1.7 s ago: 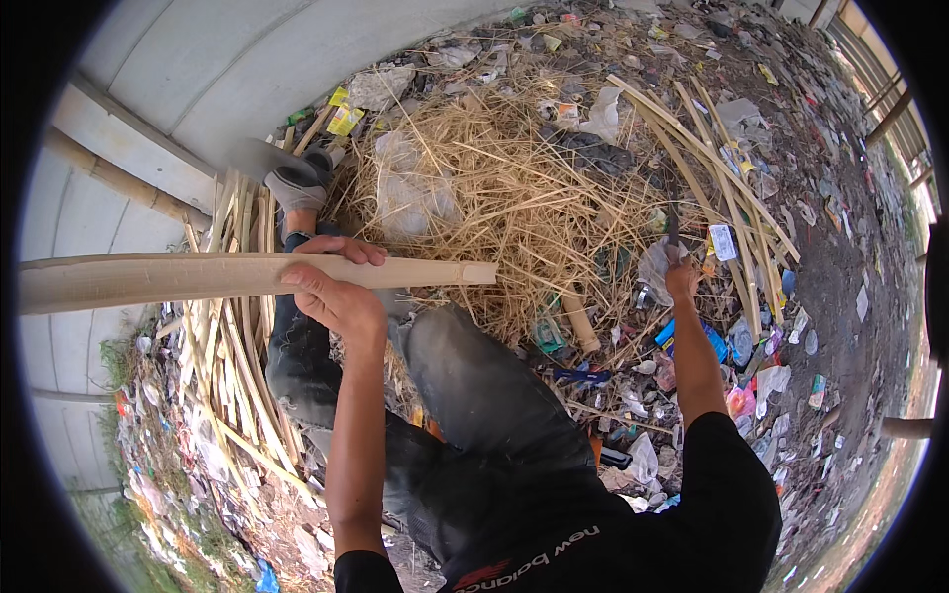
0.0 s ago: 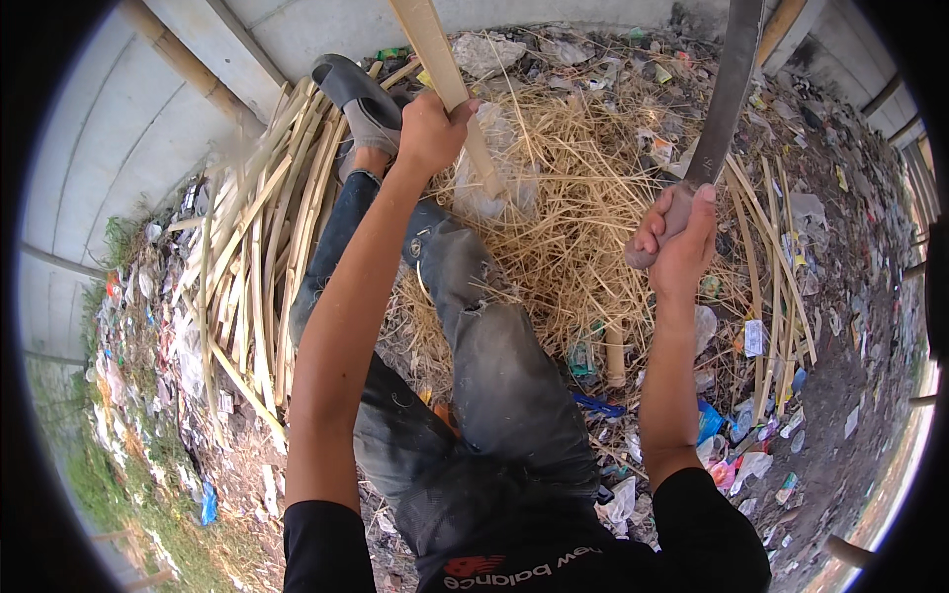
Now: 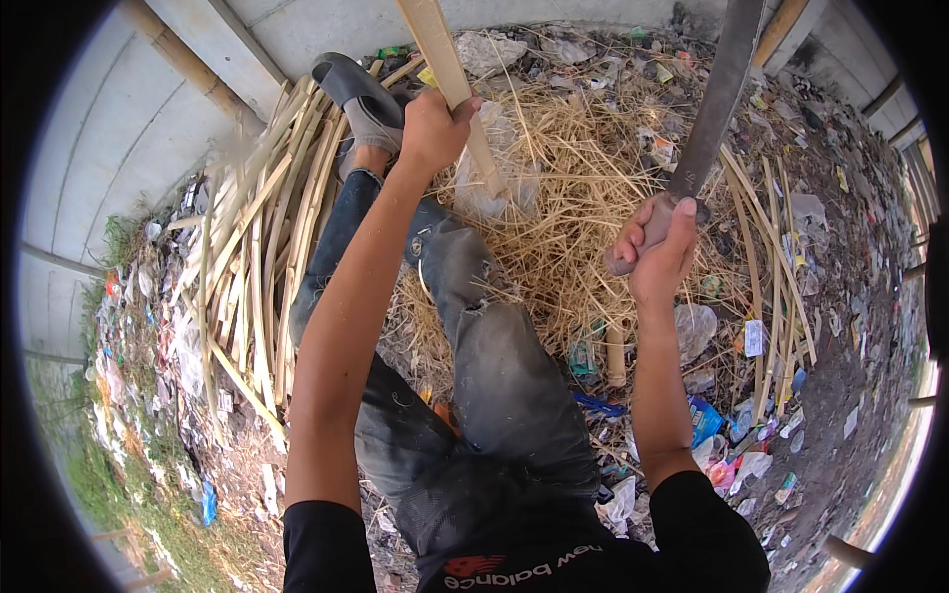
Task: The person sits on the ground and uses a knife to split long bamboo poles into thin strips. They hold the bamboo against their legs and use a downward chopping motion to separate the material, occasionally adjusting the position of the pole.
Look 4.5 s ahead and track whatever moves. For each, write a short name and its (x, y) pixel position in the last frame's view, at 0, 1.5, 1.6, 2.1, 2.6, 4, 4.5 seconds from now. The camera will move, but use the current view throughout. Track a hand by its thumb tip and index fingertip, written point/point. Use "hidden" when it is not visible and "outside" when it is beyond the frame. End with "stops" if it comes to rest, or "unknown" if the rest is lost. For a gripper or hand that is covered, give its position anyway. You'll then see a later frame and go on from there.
long flat bamboo strip: (426, 27) (252, 188) (267, 237) (372, 332) (414, 330) (345, 361) (409, 341)
machete with wooden handle: (707, 141) (703, 256) (735, 291) (741, 325) (741, 325) hidden hidden
blue utility knife: (596, 405) (596, 405) (596, 405) (579, 395) (630, 342) (281, 239) (410, 216)
left hand: (479, 101)/(469, 101) (345, 170)/(357, 165) (307, 213)/(319, 200) (335, 371)/(345, 332) (372, 419)/(404, 392) (325, 357)/(379, 316) (405, 350)/(411, 332)
right hand: (681, 199)/(636, 218) (700, 293)/(694, 314) (720, 318)/(724, 328) (581, 406)/(586, 387) (617, 355)/(626, 342) (313, 226)/(333, 202) (405, 247)/(425, 249)

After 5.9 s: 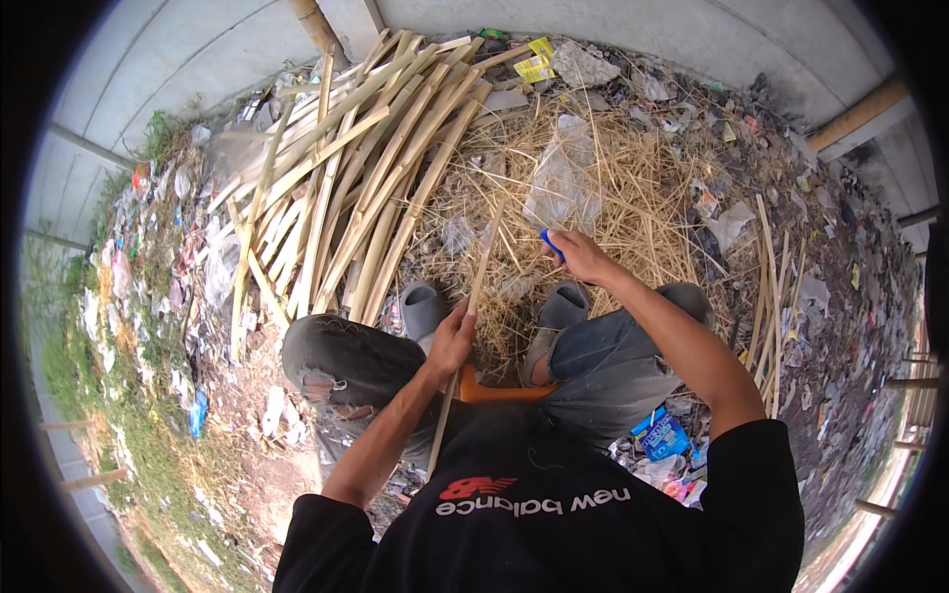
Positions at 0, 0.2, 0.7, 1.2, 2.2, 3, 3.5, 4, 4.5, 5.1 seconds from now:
long flat bamboo strip: (464, 334) (472, 322) (487, 286) (493, 305) (473, 294) (461, 290) (467, 302) (472, 296) (472, 306) (469, 295)
blue utility knife: (552, 245) (556, 228) (541, 235) (558, 206) (513, 246) (503, 194) (510, 236) (506, 259) (588, 114) (513, 219)
left hand: (474, 310)/(473, 295) (482, 298)/(478, 282) (512, 253)/(501, 236) (511, 281)/(512, 263) (493, 265)/(491, 242) (469, 247)/(479, 227) (489, 272)/(492, 249) (486, 275)/(484, 250) (484, 286)/(483, 260) (482, 277)/(478, 252)
right hand: (548, 232)/(547, 254) (545, 229)/(550, 238) (529, 238)/(544, 242) (542, 216)/(570, 238) (506, 233)/(544, 231) (485, 210)/(529, 196) (497, 225)/(539, 238) (498, 243)/(534, 243) (563, 129)/(594, 163) (495, 236)/(537, 234)

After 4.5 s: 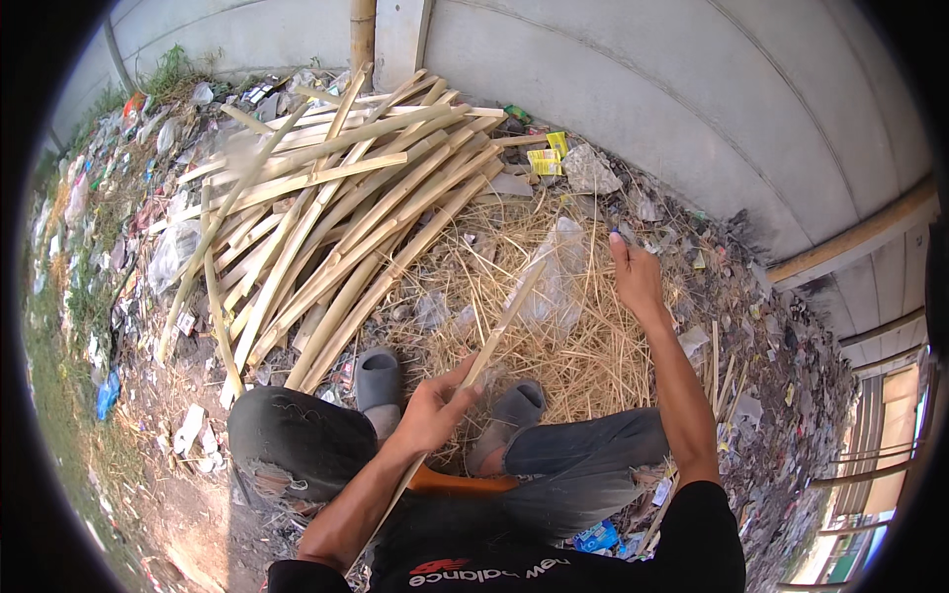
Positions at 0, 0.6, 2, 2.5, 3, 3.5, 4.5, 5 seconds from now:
long flat bamboo strip: (457, 397) (457, 386) (448, 372) (455, 385) (461, 380) (458, 401) (458, 407) (446, 395)
blue utility knife: (615, 236) (519, 320) (500, 306) (571, 273) (506, 343) (674, 218) (618, 244) (489, 357)
left hand: (477, 381)/(475, 352) (477, 371)/(472, 343) (459, 360)/(467, 357) (439, 379)/(475, 366) (442, 380)/(458, 402) (443, 405)/(472, 399) (440, 408)/(470, 404) (447, 400)/(454, 382)
right hand: (591, 245)/(603, 282) (502, 334)/(534, 338) (510, 290)/(535, 303) (565, 274)/(568, 306) (503, 354)/(526, 363) (653, 227)/(653, 271) (600, 245)/(605, 274) (494, 351)/(512, 355)

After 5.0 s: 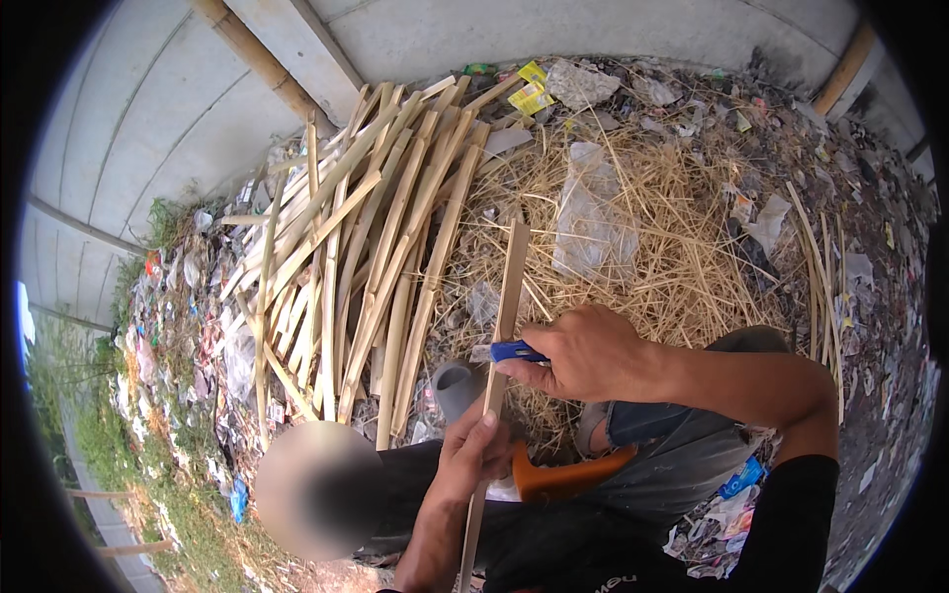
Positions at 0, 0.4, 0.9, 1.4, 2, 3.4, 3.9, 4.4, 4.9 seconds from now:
blue utility knife: (515, 351) (545, 272) (618, 126) (546, 255) (548, 264) (568, 239) (525, 325) (542, 324) (548, 261)
left hand: (488, 413)/(503, 384) (479, 408)/(491, 380) (500, 429)/(512, 397) (499, 420)/(508, 390) (503, 419)/(489, 382) (512, 425)/(500, 391) (502, 419)/(494, 382) stops
right hand: (511, 347)/(547, 334) (528, 291)/(565, 296) (606, 139)/(634, 181) (537, 261)/(572, 271) (529, 290)/(568, 290) (554, 244)/(572, 246) (515, 333)/(543, 331) (512, 346)/(545, 348) (533, 283)/(557, 285)

